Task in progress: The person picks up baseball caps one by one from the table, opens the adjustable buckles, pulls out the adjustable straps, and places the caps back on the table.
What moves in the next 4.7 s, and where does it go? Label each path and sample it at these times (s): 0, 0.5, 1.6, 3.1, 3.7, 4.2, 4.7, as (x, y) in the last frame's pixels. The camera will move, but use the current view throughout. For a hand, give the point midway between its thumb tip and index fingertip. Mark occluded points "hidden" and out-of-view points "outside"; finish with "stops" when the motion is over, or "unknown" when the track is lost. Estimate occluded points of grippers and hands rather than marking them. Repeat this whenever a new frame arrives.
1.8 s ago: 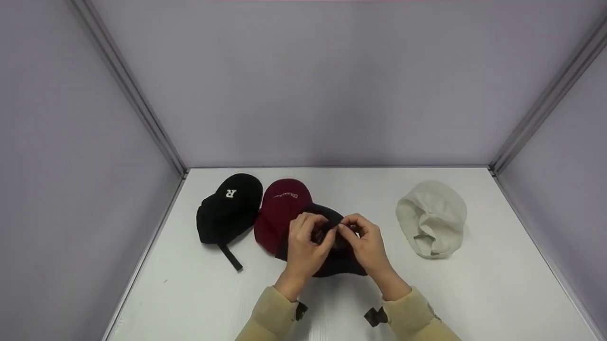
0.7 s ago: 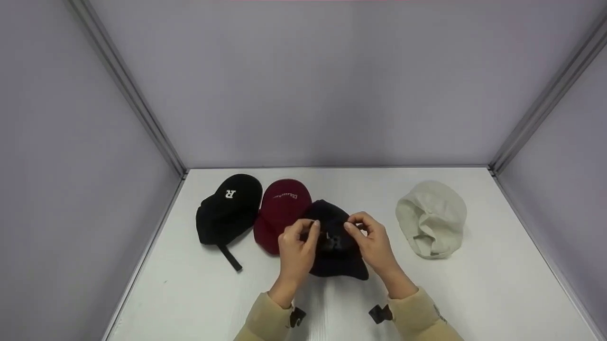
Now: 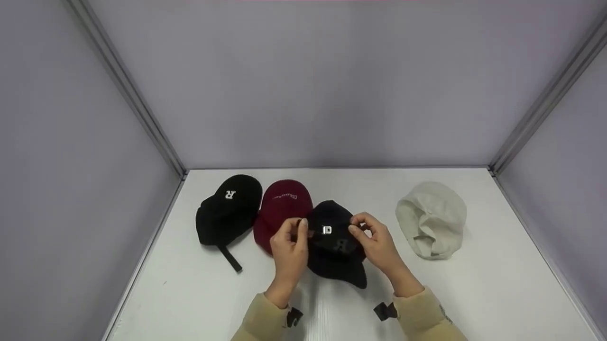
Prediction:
dark navy baseball cap: (334, 243) (334, 243) (333, 257) (335, 257) (337, 257) stops
left hand: (304, 223) (306, 218) (313, 212) (328, 217) (329, 224) (330, 227) (327, 231)

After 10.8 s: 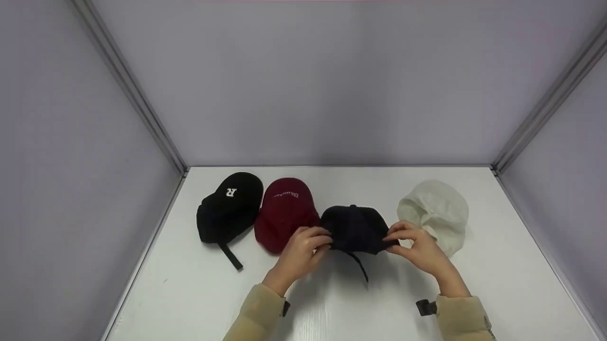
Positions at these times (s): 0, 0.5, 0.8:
right hand: (385, 246) (382, 244) (376, 237)

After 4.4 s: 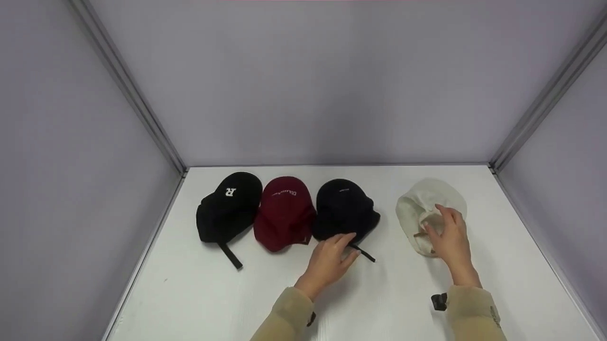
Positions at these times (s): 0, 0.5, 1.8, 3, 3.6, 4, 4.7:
cream white baseball cap: (432, 217) (432, 216) (418, 231) (403, 257) (398, 254) (384, 246) (367, 234)
left hand: (356, 243) (372, 244) (386, 244) (372, 237) (361, 233) (351, 224) (330, 216)
right hand: (430, 216) (428, 213) (419, 229) (410, 236) (406, 231) (397, 226) (395, 238)

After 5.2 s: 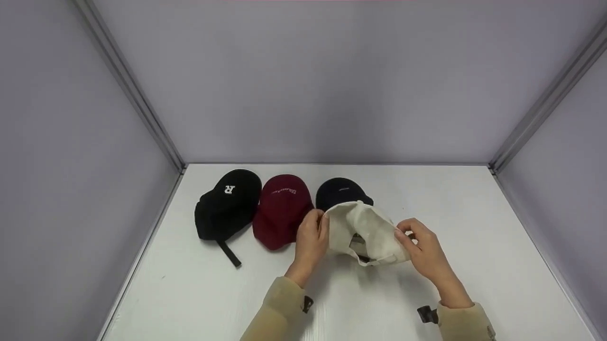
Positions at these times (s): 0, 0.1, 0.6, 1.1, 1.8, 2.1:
cream white baseball cap: (365, 232) (364, 232) (360, 237) (350, 233) stops
left hand: (326, 216) (325, 216) (338, 232) (343, 230) (338, 218) (334, 213)
right hand: (395, 232) (392, 231) (386, 229) (379, 229) (374, 236) (369, 246)

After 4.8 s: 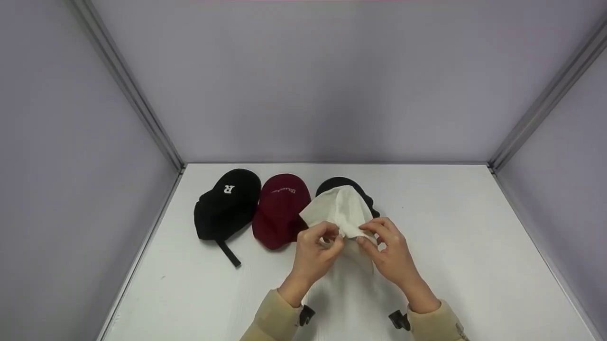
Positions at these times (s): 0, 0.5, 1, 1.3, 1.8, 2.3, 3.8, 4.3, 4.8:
cream white baseball cap: (340, 223) (339, 223) (340, 224) (339, 224) (339, 225) (340, 225) (351, 230) stops
left hand: (338, 237) (339, 239) (341, 235) (341, 237) (341, 238) (344, 241) (331, 237) (324, 231) (348, 234)
right hand: (357, 235) (355, 233) (360, 231) (361, 231) (362, 229) (364, 228) (375, 221) stops

